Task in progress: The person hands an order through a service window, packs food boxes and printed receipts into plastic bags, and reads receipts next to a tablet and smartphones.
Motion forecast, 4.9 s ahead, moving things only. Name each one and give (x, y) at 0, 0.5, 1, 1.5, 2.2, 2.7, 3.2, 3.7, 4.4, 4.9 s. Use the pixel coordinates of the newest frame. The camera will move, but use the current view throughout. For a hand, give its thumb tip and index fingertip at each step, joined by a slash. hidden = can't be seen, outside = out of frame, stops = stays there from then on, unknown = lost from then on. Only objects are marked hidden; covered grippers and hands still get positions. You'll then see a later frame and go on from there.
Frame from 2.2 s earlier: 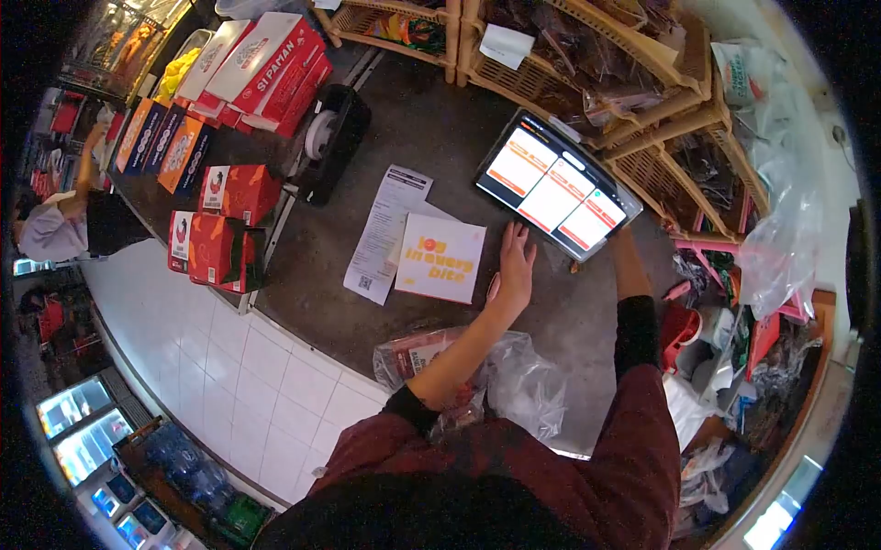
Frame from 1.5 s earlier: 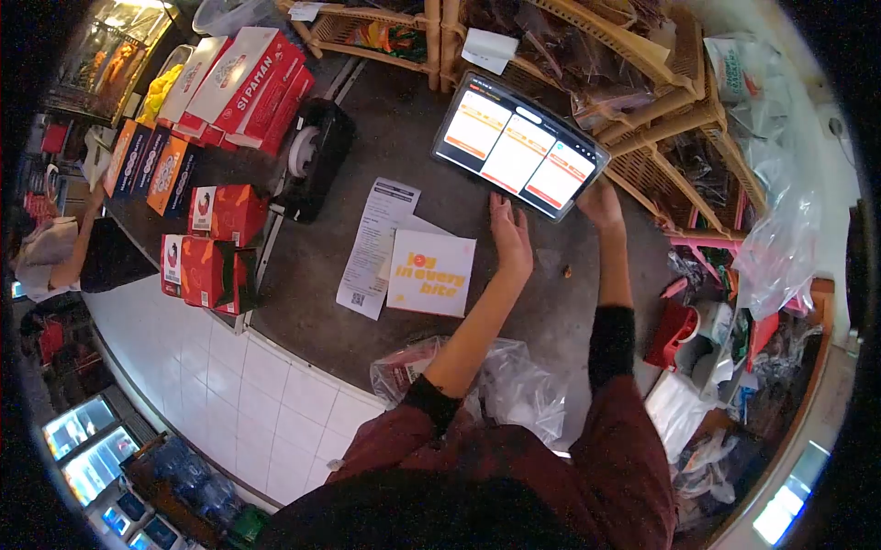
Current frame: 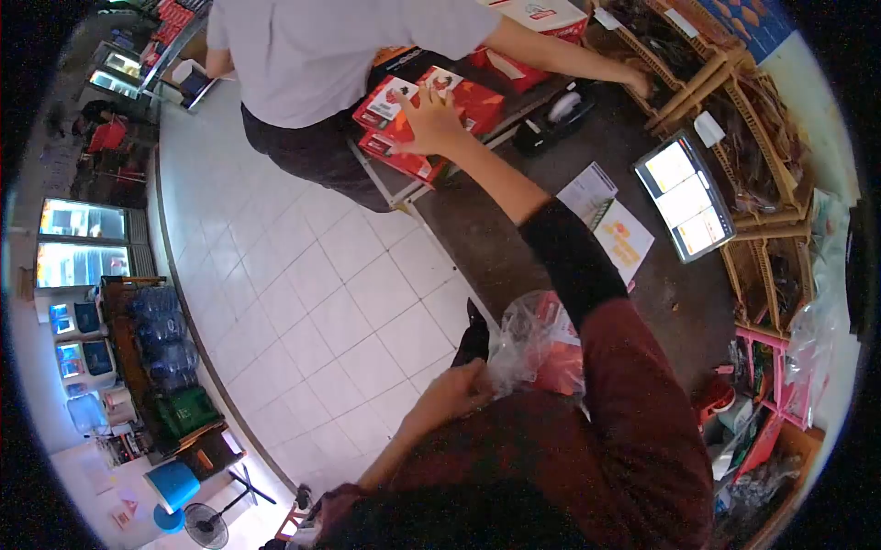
clear plastic bag: (530, 344) (549, 364) (568, 368) (589, 373) (625, 404) (591, 391) (529, 361) (560, 372) (593, 386) (582, 372)
red food box: (562, 355) (562, 355) (562, 355) (562, 355) (581, 373) (549, 351) stops
red food box: (399, 114) (517, 207) (578, 374) (601, 357) (637, 424) (610, 396) (610, 396) (610, 396) hidden hidden
red food box: (402, 157) (402, 157) (402, 157) (402, 157) (402, 157) (402, 157) (415, 167) (527, 198) (605, 372) (588, 359)
left hand: (490, 398)/(485, 371) (487, 352)/(493, 320) (533, 371)/(541, 327) (575, 398)/(581, 346) (686, 410)/(687, 382) (520, 378)/(517, 352) (456, 394)/(460, 394) (489, 323)/(506, 319) (601, 401)/(609, 373) (515, 349)/(516, 344)
right hand: (396, 143)/(400, 91) (529, 249)/(548, 166) (571, 420)/(603, 381) (583, 376)/(623, 361) (694, 516)/(707, 508) (554, 301)/(564, 292) (398, 207)/(391, 164) (551, 348)/(612, 211) (600, 391)/(649, 381) (534, 236)/(548, 216)

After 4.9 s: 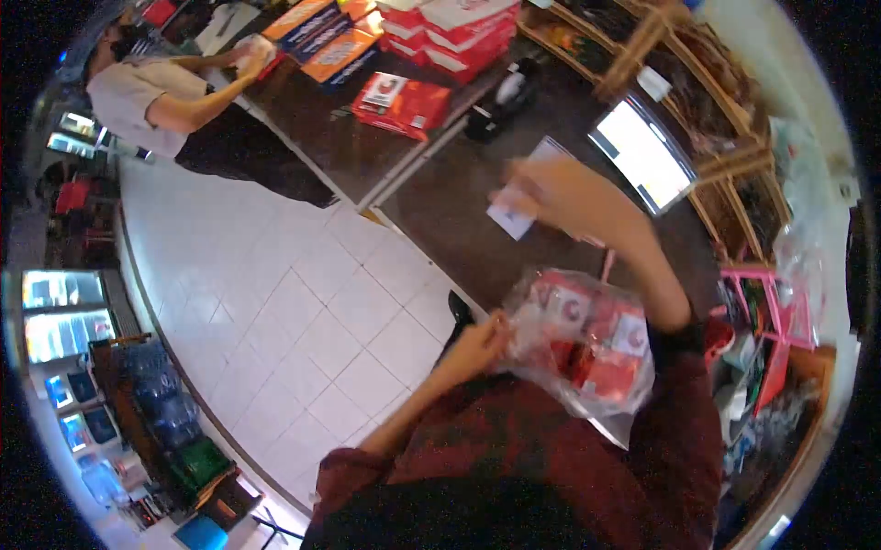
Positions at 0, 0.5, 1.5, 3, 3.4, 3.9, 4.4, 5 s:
clear plastic bag: (578, 341) (531, 309) (623, 357) (609, 355) (645, 380) (742, 468) (722, 455) (734, 474)
red food box: (613, 351) (613, 351) (613, 351) (613, 351) (654, 373) (725, 451) (705, 438) (716, 474)
red food box: (401, 104) (411, 134) (581, 376) (558, 308) (598, 345) (691, 425) (688, 425) (700, 446)
left hand: (507, 329)/(506, 324) (504, 350)/(512, 345) (583, 326)/(584, 309) (567, 348)/(569, 332) (632, 350)/(634, 324) (769, 455)/(780, 430) (771, 424)/(772, 402) (760, 433)/(757, 421)
right hand: (502, 209)/(512, 188) (397, 154)/(399, 107) (590, 390)/(607, 342) (559, 349)/(592, 335) (677, 424)/(692, 413) (753, 488)/(769, 462) (739, 440)/(734, 438) (762, 469)/(757, 463)

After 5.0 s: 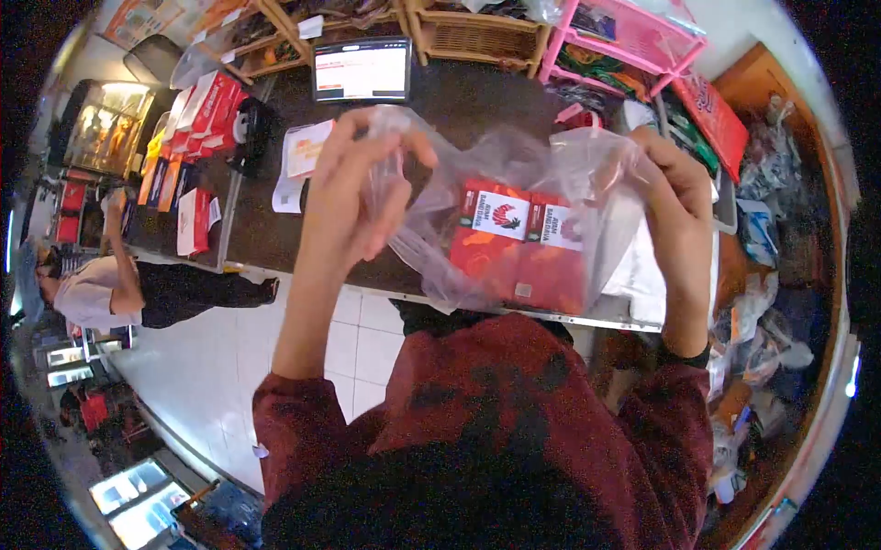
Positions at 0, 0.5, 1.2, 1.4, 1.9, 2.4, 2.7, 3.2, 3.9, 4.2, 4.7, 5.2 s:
clear plastic bag: (512, 220) (457, 223) (403, 226) (417, 193) (491, 224) (416, 216) (376, 237) (372, 203) (537, 230) (587, 215) (540, 221) (549, 242)
red food box: (555, 254) (493, 234) (493, 234) (493, 234) (493, 234) (493, 234) (513, 226) (544, 215) (580, 201) (594, 196) (582, 206) (575, 212)
red food box: (490, 236) (450, 243) (450, 243) (450, 243) (450, 243) (450, 243) (450, 243) (450, 243) (502, 245) (544, 240) (514, 172) (514, 172)
white box with yellow lettering: (311, 147) (311, 147) (380, 77) (442, 209) (463, 205) (463, 205) (463, 205) (463, 205) (507, 209) (536, 210) (516, 199) (516, 199)
white box with yellow lettering: (313, 163) (313, 163) (313, 163) (313, 163) (313, 163) (307, 152) (322, 146) (487, 234) (578, 249) (608, 233) (590, 239) (579, 243)
left hand: (380, 123)/(400, 121) (408, 279)/(406, 249) (326, 206)/(339, 194) (342, 181)/(357, 167) (385, 206)/(391, 183) (387, 247)/(385, 223) (365, 262)/(372, 246) (348, 190)/(352, 181) (419, 193)/(425, 177) (416, 190)/(385, 161) (555, 259)/(546, 235) (558, 257)/(559, 245)
right hand: (629, 164)/(610, 167) (309, 134)/(298, 113) (365, 158)/(358, 100) (448, 249)/(441, 180) (628, 302)/(618, 273) (307, 166)/(301, 127) (316, 171)/(303, 133) (479, 289)/(463, 191) (649, 339)/(664, 315) (715, 327)/(697, 259) (572, 241)/(573, 214) (591, 269)/(599, 210)

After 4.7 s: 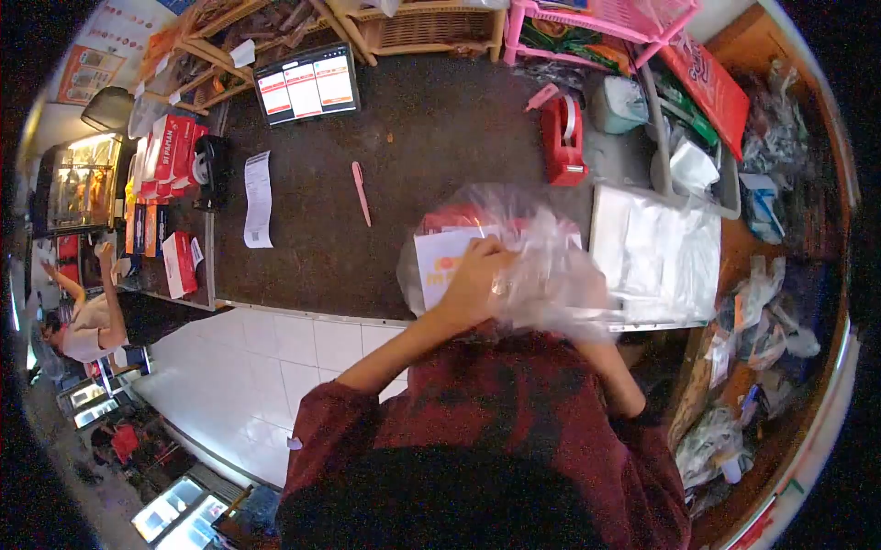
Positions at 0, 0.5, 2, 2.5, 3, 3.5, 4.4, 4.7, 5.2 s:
clear plastic bag: (502, 261) (516, 268) (381, 308) (487, 256) (512, 213) (453, 224) (427, 239) (431, 210) (463, 240)
red food box: (542, 251) (547, 237) (486, 117) hidden hidden hidden hidden hidden hidden
red food box: (452, 223) (452, 223) (367, 176) hidden hidden hidden hidden hidden hidden
white box with yellow lettering: (446, 268) (446, 268) (423, 260) (457, 271) (447, 274) stops
white box with yellow lettering: (556, 292) (552, 274) (516, 190) (548, 214) (527, 214) stops
left hand: (521, 302)/(513, 270) (521, 307)/(523, 291) (403, 298)/(425, 264) (442, 227)/(444, 192) (474, 248)/(486, 225) (459, 260)/(467, 229) (466, 239)/(466, 219) (464, 236)/(453, 217) (472, 260)/(463, 232)
right hand: (538, 287)/(540, 252) (568, 300)/(574, 236) (515, 196)/(504, 166) (476, 221)/(474, 176) (621, 96)/(626, 89) (632, 87)/(634, 80) (514, 265)/(499, 235) (489, 248)/(498, 231) (497, 234)/(496, 231)

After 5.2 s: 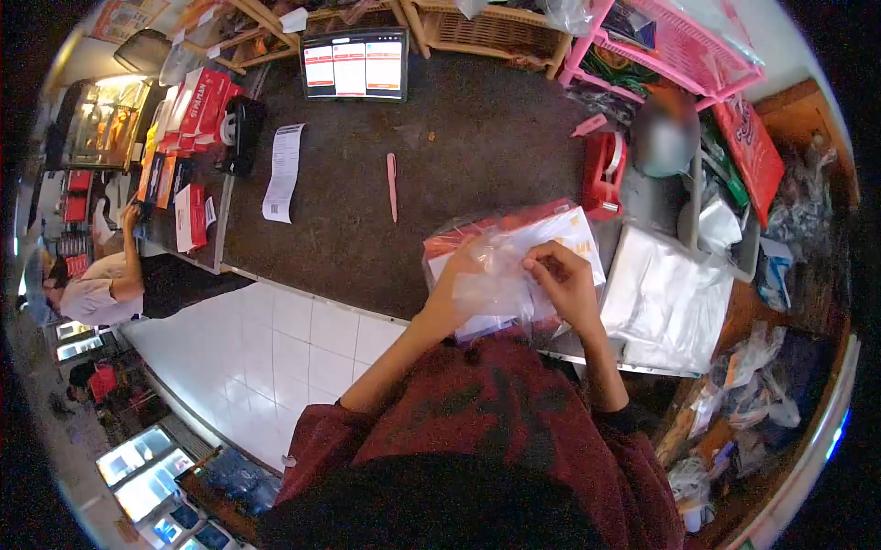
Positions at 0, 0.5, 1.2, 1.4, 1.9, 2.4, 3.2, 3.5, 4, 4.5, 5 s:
clear plastic bag: (509, 275) (512, 275) (511, 275) (512, 274) (514, 268) (491, 264) stops
printed receipt: (284, 172) (284, 172) (284, 172) (284, 172) (284, 172) (282, 173) (605, 220) (573, 291) (568, 287) (568, 280) (554, 274)
left hand: (500, 283)/(496, 252) (501, 282)/(501, 259) (494, 291)/(507, 274) (495, 286)/(507, 271) (494, 249)/(490, 227) (279, 168)/(261, 171) (615, 228)/(580, 176) (581, 255)/(571, 209) (568, 285)/(574, 257) (585, 266)/(571, 218) (628, 225)/(637, 224)
right hand: (531, 264)/(530, 260) (534, 278)/(530, 271) (534, 283)/(533, 274) (529, 286)/(526, 277) (554, 259)/(553, 251) (609, 182)/(604, 186) (658, 315)/(716, 256) (601, 360)/(631, 322) (559, 228)/(581, 229) (614, 238)/(620, 245) (613, 338)/(610, 337)

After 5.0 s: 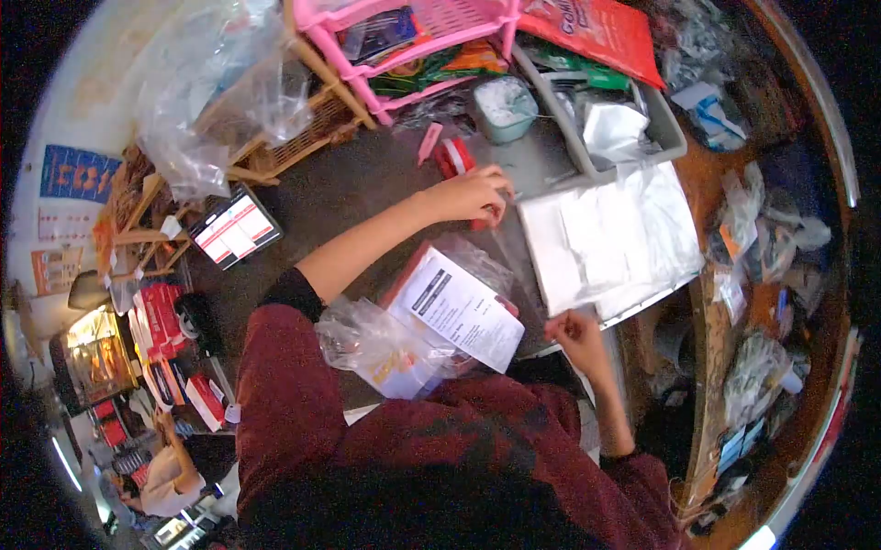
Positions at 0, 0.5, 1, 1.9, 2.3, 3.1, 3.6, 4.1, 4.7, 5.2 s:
clear plastic bag: (413, 327) (413, 327) (419, 333) (784, 411) (847, 240) hidden hidden hidden hidden hidden
white box with yellow lettering: (392, 360) (392, 360) (397, 357) (778, 441) hidden hidden hidden hidden hidden hidden
white box with yellow lettering: (475, 282) (466, 306) (457, 328) hidden hidden hidden hidden hidden hidden hidden
printed receipt: (457, 308) (464, 329) (464, 287) (743, 336) (824, 269) hidden hidden hidden hidden hidden
clear plastic bag: hidden hidden hidden hidden hidden hidden (682, 237) (627, 234) (661, 267) (726, 232)
left hand: (495, 220)/(503, 211) (468, 201)/(466, 198) (404, 245)/(398, 228) (817, 382)/(797, 369) unknown
right hand: (551, 326)/(549, 326) (529, 366)/(515, 364) (489, 374)/(513, 377) (710, 349)/(691, 336) (809, 271)/(796, 249) unknown

